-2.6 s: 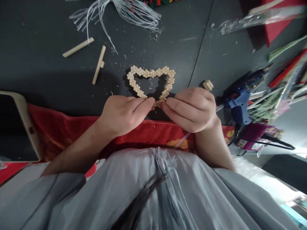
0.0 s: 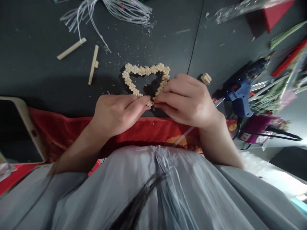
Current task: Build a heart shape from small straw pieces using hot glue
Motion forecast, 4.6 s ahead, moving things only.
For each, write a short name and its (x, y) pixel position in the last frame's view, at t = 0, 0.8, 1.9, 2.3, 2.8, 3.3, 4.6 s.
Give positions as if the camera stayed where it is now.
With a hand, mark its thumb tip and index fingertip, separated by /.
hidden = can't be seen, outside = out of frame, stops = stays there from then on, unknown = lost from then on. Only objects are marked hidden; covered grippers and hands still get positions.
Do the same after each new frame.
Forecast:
right hand: (157, 101)/(156, 103) (157, 99)/(157, 103) (160, 92)/(161, 96) (157, 92)/(162, 97) (154, 98)/(164, 100) (155, 96)/(161, 99) (159, 96)/(159, 96)

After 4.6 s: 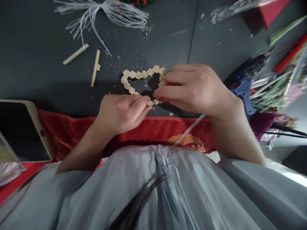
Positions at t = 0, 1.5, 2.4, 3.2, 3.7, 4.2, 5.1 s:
blue hot glue gun: (243, 87) (243, 87) (299, 95) (199, 121) (196, 117) (196, 116) (199, 117)
left hand: (148, 106)/(146, 104) (146, 104)/(147, 99) (147, 103)/(145, 96) (148, 105)/(146, 99) (147, 105)/(150, 100) stops
right hand: (157, 96)/(158, 96) (234, 103)/(253, 86) (274, 110)/(234, 98) (196, 127)/(184, 135) (195, 125)/(186, 136) (195, 125)/(184, 137) (196, 126)/(188, 139)

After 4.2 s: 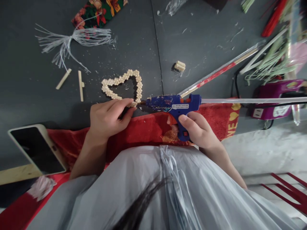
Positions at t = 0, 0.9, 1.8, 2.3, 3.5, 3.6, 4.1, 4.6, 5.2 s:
blue hot glue gun: (178, 107) (179, 108) (177, 107) (177, 107) (239, 85) (242, 70) (215, 67) (219, 66) (219, 66)
right hand: (177, 116)/(176, 130) (177, 116)/(180, 131) (176, 116)/(181, 130) (177, 115)/(181, 130) (215, 97)/(214, 92) (218, 90)/(226, 81) (219, 85)/(237, 62) (143, 97)/(138, 95) (140, 95)/(140, 94)

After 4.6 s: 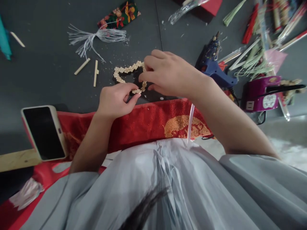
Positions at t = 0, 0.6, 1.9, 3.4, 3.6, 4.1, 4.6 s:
right hand: (148, 84)/(144, 83) (146, 82)/(145, 84) (141, 83)/(142, 88) (147, 93)/(140, 57) (145, 94)/(138, 58) (144, 91)/(138, 67) (145, 87)/(143, 89)

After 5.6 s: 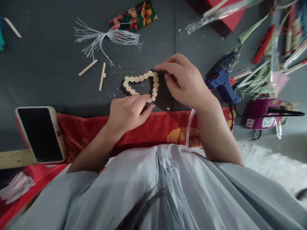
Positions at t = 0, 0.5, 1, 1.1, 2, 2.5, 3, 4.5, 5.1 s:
left hand: (150, 105)/(147, 101) (146, 105)/(146, 99) (148, 104)/(148, 101) (148, 103)/(148, 101) (147, 107)/(145, 99) (135, 107)/(136, 108) (141, 117)/(143, 113) (143, 107)/(121, 78) (142, 105)/(120, 78)
right hand: (165, 76)/(151, 70) (152, 84)/(148, 75) (154, 96)/(149, 77) (154, 97)/(148, 78) (159, 99)/(152, 99) (163, 99)/(161, 91) (163, 106)/(159, 111) (156, 99)/(149, 65) (150, 100)/(150, 65)

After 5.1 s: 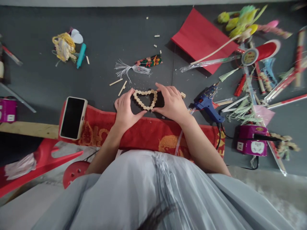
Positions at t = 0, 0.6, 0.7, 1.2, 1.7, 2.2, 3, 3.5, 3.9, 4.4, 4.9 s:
heart made of small straw pieces: (146, 100) (146, 99) (146, 99) (146, 99) (146, 99) (146, 99) (146, 99) (146, 99) (146, 99) (146, 100) (146, 93)
right hand: (152, 108)/(155, 85) (153, 107)/(155, 85) (152, 107)/(155, 85) (150, 107)/(155, 86) (151, 106)/(155, 87) (151, 106)/(155, 87) (153, 105)/(156, 87) (151, 106)/(154, 87) (151, 107)/(154, 87) (151, 107)/(154, 87) (155, 104)/(161, 77)

